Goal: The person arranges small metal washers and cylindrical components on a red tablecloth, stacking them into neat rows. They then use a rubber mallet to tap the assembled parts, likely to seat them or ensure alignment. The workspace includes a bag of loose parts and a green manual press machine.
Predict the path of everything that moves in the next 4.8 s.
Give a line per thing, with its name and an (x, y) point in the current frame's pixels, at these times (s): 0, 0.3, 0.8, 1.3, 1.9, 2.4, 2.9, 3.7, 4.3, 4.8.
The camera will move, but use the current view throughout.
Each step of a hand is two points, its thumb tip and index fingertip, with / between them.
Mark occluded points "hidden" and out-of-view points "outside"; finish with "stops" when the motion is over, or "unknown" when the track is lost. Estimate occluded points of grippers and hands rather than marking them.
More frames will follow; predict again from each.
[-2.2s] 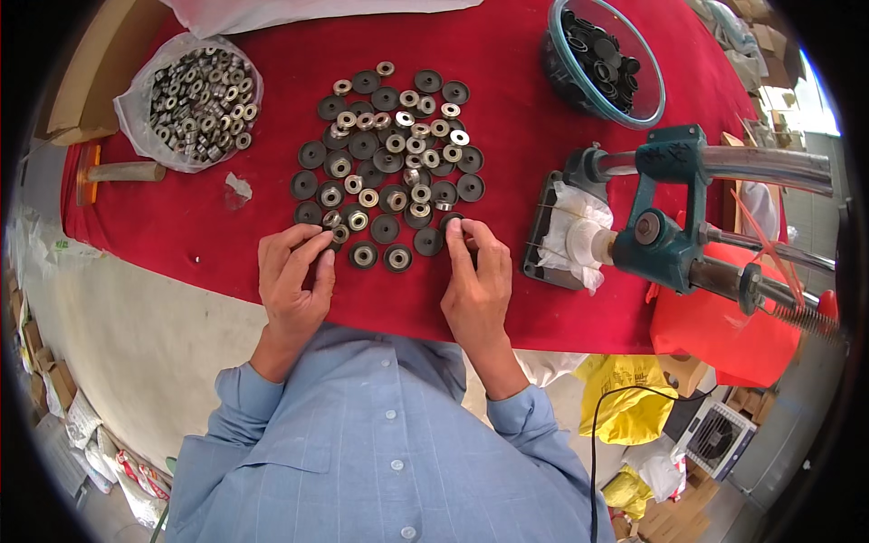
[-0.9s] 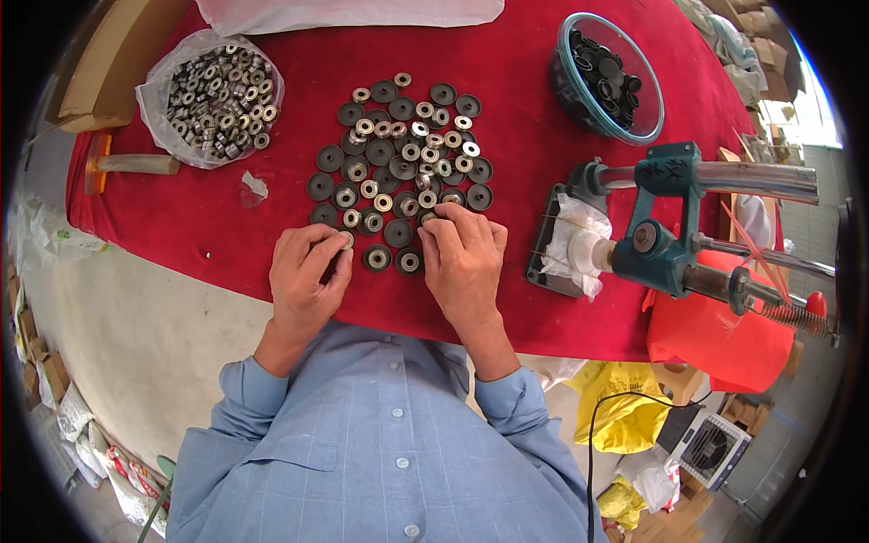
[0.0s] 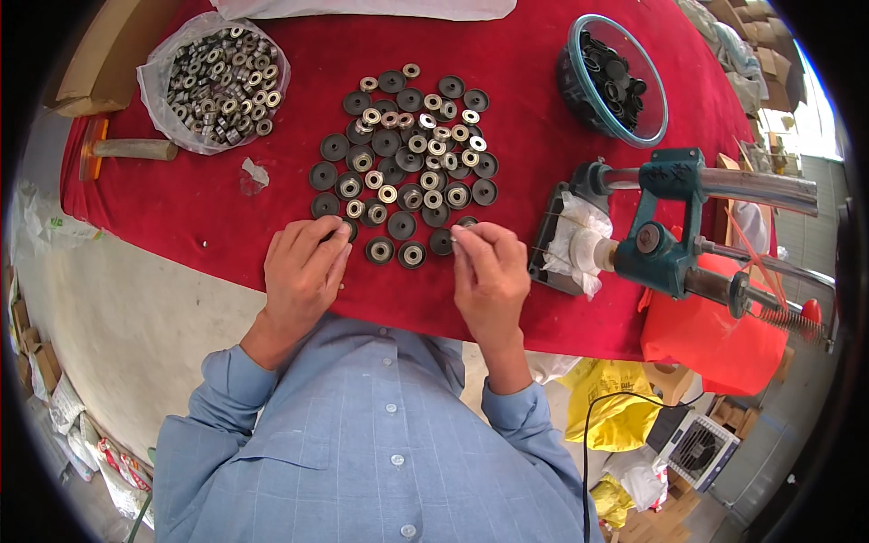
silver metal ring: (354, 208) (354, 208) (358, 207) (306, 196) (327, 208) (322, 207) hidden hidden hidden hidden
silver metal ring: (411, 197) (411, 197) (411, 197) (402, 205) (392, 215) (421, 215) (408, 228) (405, 232) (439, 244) (439, 244)
silver metal ring: (387, 194) (387, 194) (387, 194) (387, 194) (387, 194) (387, 194) (387, 194) (387, 194) (387, 194) (401, 231)
silver metal ring: hidden hidden hidden hidden hidden (434, 199) (434, 199) (434, 199) (450, 210) (463, 219)
left hand: (343, 248)/(346, 229) (340, 246)/(344, 227) (356, 223)/(360, 200) (303, 204)/(301, 185) (324, 230)/(333, 211) (318, 233)/(329, 212) (317, 233)/(328, 211) (314, 240)/(329, 216) (320, 234)/(327, 211) (376, 207)/(388, 192)
right hand: (457, 247)/(459, 228) (443, 256)/(437, 238) (443, 272)/(441, 243) (375, 228)/(382, 208) (389, 230)/(394, 207) (414, 226)/(419, 210) (412, 251)/(408, 228) (408, 257)/(405, 238) (416, 222)/(402, 191) (464, 223)/(462, 194)

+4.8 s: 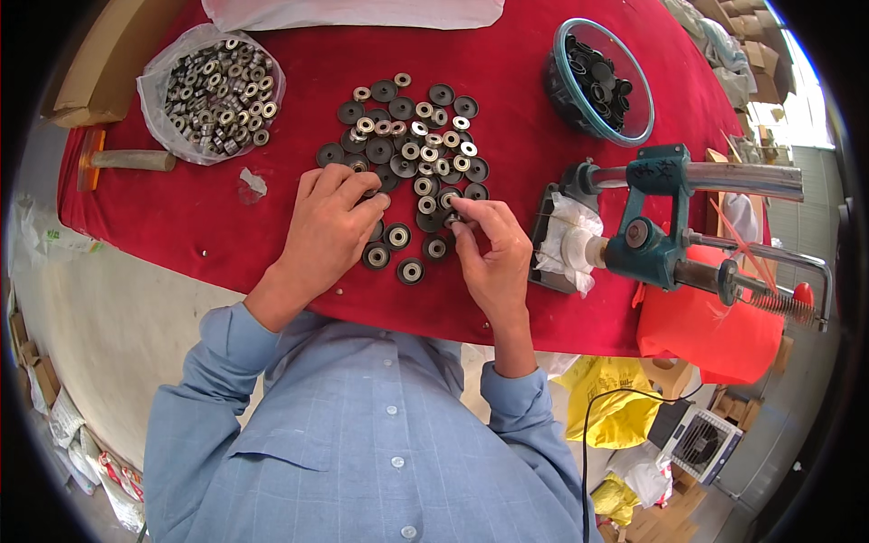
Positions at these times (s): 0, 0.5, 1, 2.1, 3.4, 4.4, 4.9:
silver metal ring: (372, 194) hidden hidden hidden (370, 229) stops
left hand: (373, 213)/(385, 198) (368, 207)/(384, 195) (373, 209)/(382, 196) (378, 213)/(389, 196) (359, 246)/(370, 227) (347, 262)/(372, 232) (347, 222)/(366, 192)
right hand: (459, 227)/(457, 198) (496, 226)/(499, 213) (488, 251)/(490, 222) (428, 222)/(434, 197) (453, 242)/(451, 204) (455, 239)/(456, 202) (428, 211)/(433, 185)

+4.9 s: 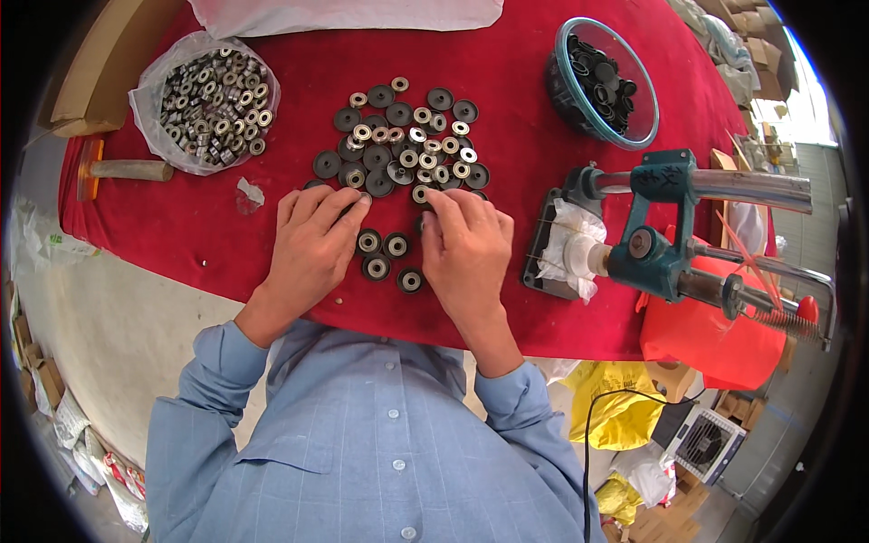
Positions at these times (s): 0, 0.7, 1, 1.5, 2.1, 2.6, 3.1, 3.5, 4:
silver metal ring: (363, 198) (295, 185) (315, 192) stops
left hand: (346, 231)/(365, 201) (296, 200)/(288, 181) (313, 206)/(313, 191) (318, 224)/(321, 194) (335, 252)/(345, 212) (336, 254)/(349, 215) (337, 255)/(348, 214) (334, 254)/(350, 214) (336, 249)/(345, 207)
right hand: (428, 218)/(433, 193) (418, 205)/(425, 196) (412, 205)/(420, 192) (383, 197)/(388, 182) (382, 203)/(387, 186) (388, 202)/(387, 182) (380, 205)/(380, 184) (372, 200)/(376, 184) (382, 220)/(377, 196)

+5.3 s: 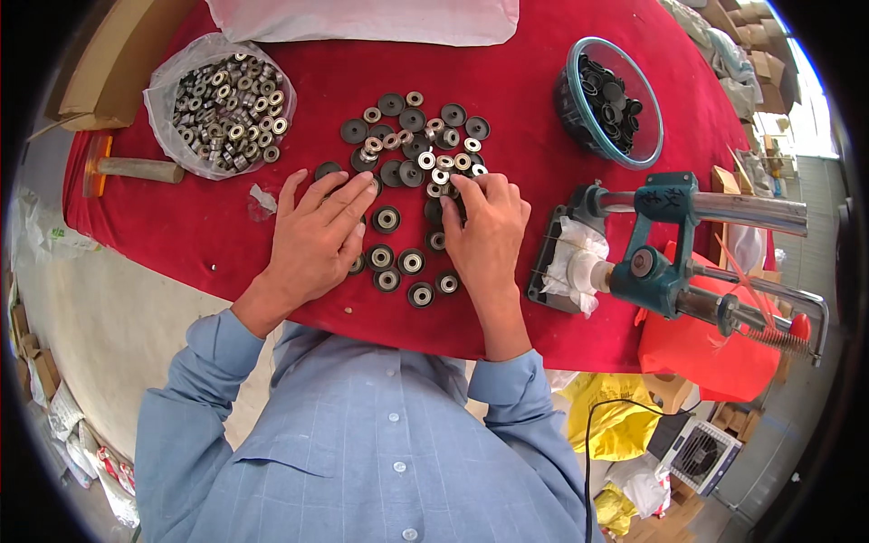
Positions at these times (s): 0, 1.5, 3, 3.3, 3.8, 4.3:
black plastic disc: (327, 172) hidden (307, 174) stops
silver metal ring: hidden hidden (370, 155) (370, 155) (373, 146) (295, 169)
silver metal ring: hidden (470, 184) (394, 173) stops
left hand: (350, 226)/(371, 188) (394, 196)/(402, 170) (307, 194)/(304, 171) (312, 190)/(309, 163) (369, 166)/(371, 140) (301, 176)/(299, 156)
right hand: (451, 203)/(457, 179) (466, 196)/(477, 180) (394, 189)/(394, 175) (406, 206)/(397, 176) (442, 202)/(441, 170) (486, 188)/(495, 167)

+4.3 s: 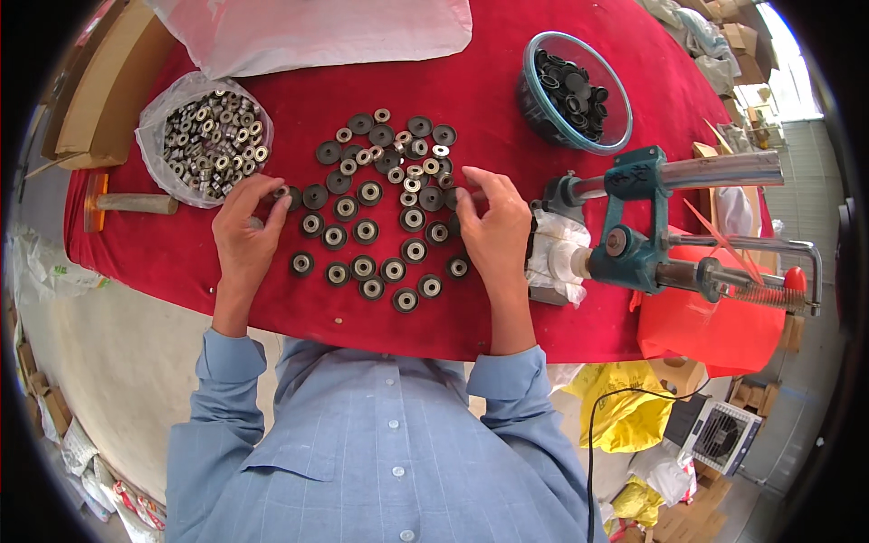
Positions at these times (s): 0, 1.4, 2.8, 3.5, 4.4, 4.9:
silver metal ring: (278, 193) (292, 189) (299, 187) hidden (298, 187) (298, 187)
silver metal ring: (348, 166) (348, 166) (348, 166) (350, 165) (320, 175) (324, 200)
silver metal ring: hidden (417, 172) (414, 170) (428, 198) (424, 202) (448, 202)
left hand: (285, 199)/(281, 180) (290, 200)/(289, 184) (296, 211)/(302, 192) (348, 191)/(345, 166) (324, 182)/(321, 163) (321, 214)/(322, 198)
right hand: (460, 193)/(467, 171) (467, 250)/(460, 226) (404, 192)/(417, 174) (428, 209)/(433, 198) (422, 213)/(423, 195) (399, 205)/(404, 191)

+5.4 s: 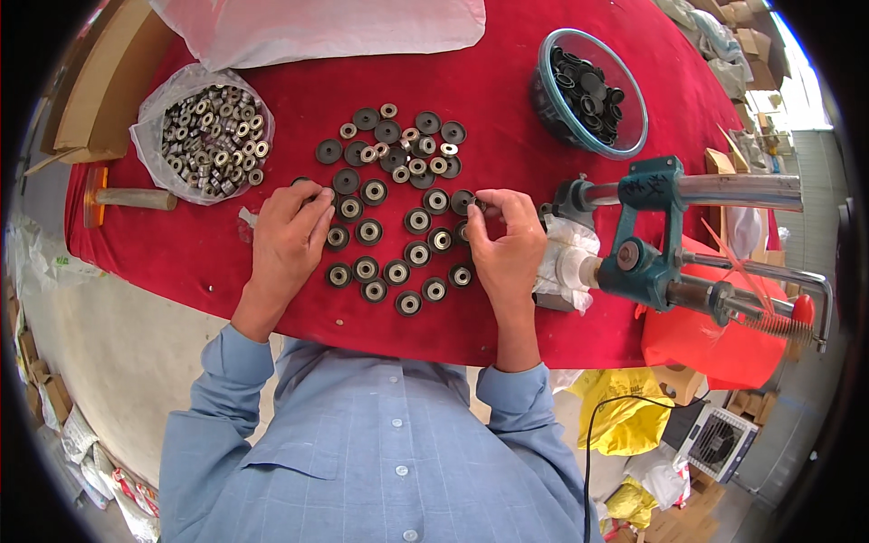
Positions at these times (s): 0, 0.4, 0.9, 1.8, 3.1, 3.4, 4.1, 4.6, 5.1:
silver metal ring: (479, 205) (470, 204) (460, 199) hidden hidden hidden hidden hidden hidden
silver metal ring: hidden hidden hidden (400, 174) (400, 174) (400, 174) (397, 174) (332, 191) (353, 193)
left hand: (323, 212)/(327, 192) (321, 228)/(325, 197) (320, 226)/(324, 196) (361, 237)/(368, 194) (364, 244)/(371, 218) (332, 207)/(333, 186) (390, 183)/(391, 164) (325, 206)/(328, 179) (348, 208)/(352, 184)
right hand: (473, 209)/(482, 195) (461, 210)/(471, 196) (458, 211)/(460, 197) (472, 246)/(468, 204) (440, 179)/(444, 157) (440, 176)/(446, 158) (440, 177)/(447, 166) (446, 188)/(446, 172) (443, 199)/(448, 169)

